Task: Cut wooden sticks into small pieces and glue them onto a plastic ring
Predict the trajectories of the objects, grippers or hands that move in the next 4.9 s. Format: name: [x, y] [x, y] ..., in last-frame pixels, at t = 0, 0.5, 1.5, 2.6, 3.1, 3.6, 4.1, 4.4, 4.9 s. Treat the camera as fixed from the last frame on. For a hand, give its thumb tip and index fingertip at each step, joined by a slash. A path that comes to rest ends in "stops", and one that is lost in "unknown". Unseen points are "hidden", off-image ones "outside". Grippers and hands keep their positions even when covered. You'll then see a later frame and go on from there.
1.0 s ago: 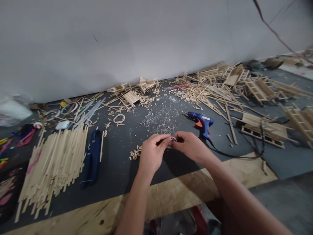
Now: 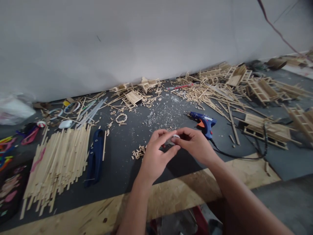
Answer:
white perforated plastic ring: [175, 138] [172, 141] [193, 121] [197, 122] [188, 133] [165, 152] [154, 159] [153, 157] [156, 158]
blue hot glue gun: [204, 122] [204, 122] [204, 122] [204, 122] [204, 122] [204, 122] [207, 123] [211, 125] [203, 143]
left hand: [175, 146]/[176, 132] [166, 135]/[167, 136] [148, 94]/[145, 99] [151, 88]/[147, 92] [186, 127]/[187, 128] [163, 151]/[163, 146] [150, 161]/[152, 152] [151, 153]/[151, 145] [154, 153]/[157, 148]
right hand: [173, 139]/[172, 137] [174, 139]/[171, 136] [198, 119]/[197, 121] [201, 122]/[199, 122] [192, 132]/[194, 132] [226, 124]/[227, 126] [202, 132]/[206, 127] [208, 131]/[210, 133] [199, 144]/[194, 146]

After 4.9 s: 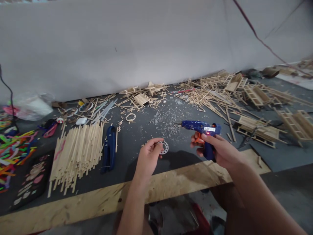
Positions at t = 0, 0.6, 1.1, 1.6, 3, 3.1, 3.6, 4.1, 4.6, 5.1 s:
white perforated plastic ring: [163, 148] [172, 155] [169, 153] stops
blue hot glue gun: [203, 131] [198, 128] [189, 129] [180, 134] [175, 130] [175, 130] [173, 132] stops
long wooden stick: hidden hidden hidden hidden hidden hidden [172, 126] [170, 123] [170, 120] [170, 119]
left hand: [163, 143]/[164, 140] [174, 146]/[177, 144] [195, 145]/[196, 143] [191, 143]/[191, 139] [187, 135]/[186, 139] [187, 134]/[186, 140] [189, 134]/[186, 142] [188, 137]/[183, 141] [188, 138]/[183, 139] [187, 138]/[182, 141]
right hand: [200, 135]/[196, 137] [194, 132]/[189, 133] [187, 136]/[183, 130] [210, 113]/[209, 112] [224, 90]/[223, 98] [208, 106]/[208, 112] [186, 127]/[190, 134] [182, 127]/[186, 134] [181, 125]/[184, 132] [181, 124]/[184, 131]

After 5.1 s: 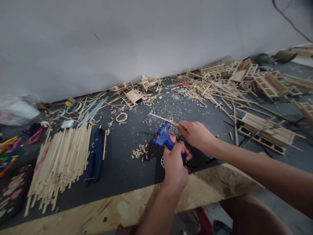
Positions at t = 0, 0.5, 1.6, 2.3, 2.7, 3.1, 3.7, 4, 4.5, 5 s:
blue hot glue gun: [164, 136] [164, 136] [164, 134] [165, 133] [165, 133] [168, 131] [177, 136] [179, 136] stops
long wooden stick: [165, 119] [165, 119] [168, 113] [166, 116] [167, 113] [179, 103] [173, 112] [165, 121] [169, 114] [174, 109]
left hand: [184, 143]/[178, 148] [183, 143]/[178, 148] [182, 140]/[177, 149] [181, 141]/[176, 149] [181, 140]/[176, 150] [185, 142]/[181, 153] [190, 142]/[194, 156] [191, 144]/[194, 153] [189, 146]/[189, 150] [189, 146]/[189, 152]
right hand: [177, 126]/[181, 133] [176, 126]/[180, 133] [183, 125]/[179, 124] [179, 124]/[177, 129] [179, 122]/[176, 127] [188, 114]/[185, 116] [197, 129]/[192, 130] [193, 134]/[187, 133] [194, 125]/[188, 125] [192, 121]/[187, 120]

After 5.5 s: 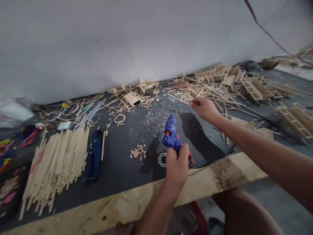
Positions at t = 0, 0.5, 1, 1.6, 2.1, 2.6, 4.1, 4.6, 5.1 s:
white perforated plastic ring: [163, 159] [163, 159] [165, 161] [167, 165] [166, 160] [154, 152] [142, 150] [140, 151] [126, 146]
blue hot glue gun: [172, 134] [174, 139] [187, 134] [188, 139] [181, 144] [187, 145] [184, 153] [184, 153] [180, 139]
long wooden stick: [179, 99] [186, 109] stops
left hand: [186, 145]/[187, 152] [192, 153]/[187, 143] [167, 160]/[169, 155] [163, 163]/[166, 163] [160, 161]/[161, 157] [148, 158]/[148, 152] [134, 160]/[134, 152] [133, 160]/[133, 152] [118, 154]/[117, 148]
right hand: [192, 104]/[190, 105] [190, 163]/[175, 138] [182, 148]/[177, 141] [181, 151]/[178, 147] [170, 160]/[171, 154] [176, 156]/[176, 154] [174, 166]/[179, 165] [174, 165]/[179, 166] [173, 147]/[177, 150]

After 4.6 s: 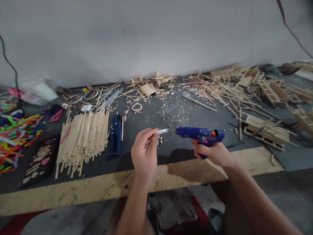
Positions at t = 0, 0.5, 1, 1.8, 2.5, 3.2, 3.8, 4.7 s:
white perforated plastic ring: [162, 131] [148, 127] [139, 131] [145, 137] [142, 136] [149, 138] [164, 139] [168, 143]
blue hot glue gun: [202, 137] [197, 126] [194, 126] [196, 125] stops
small cut wooden piece: hidden hidden hidden hidden [155, 143] [171, 135] [181, 135] [185, 139]
left hand: [157, 136]/[158, 130] [144, 130]/[142, 126] [136, 135]/[135, 132] [142, 141]/[141, 137] [139, 139]/[137, 136] [146, 140]/[145, 136] [161, 141]/[160, 137] [163, 144]/[163, 141]
right hand: [192, 147]/[196, 148] [190, 132]/[192, 136] [195, 130]/[195, 130] [165, 142]/[164, 143] [159, 145]/[156, 144] [172, 134]/[170, 134] [184, 135]/[181, 134] [187, 140]/[186, 139]

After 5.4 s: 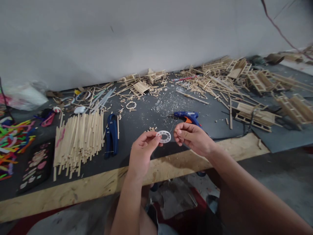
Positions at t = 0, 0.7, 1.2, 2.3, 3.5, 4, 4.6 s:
white perforated plastic ring: [163, 136] [168, 138] [168, 137] [170, 137] [173, 136] [172, 134] [167, 134]
left hand: [159, 138]/[158, 135] [165, 140]/[166, 136] [165, 139]/[165, 136] [166, 136]/[168, 133] [159, 132]/[159, 133] [170, 135]/[168, 128] [164, 135]/[162, 129]
right hand: [177, 132]/[177, 133] [176, 134]/[175, 136] [177, 135]/[175, 129] [171, 140]/[170, 141] [176, 138]/[175, 137] [177, 137]/[173, 132] [193, 125]/[197, 120]

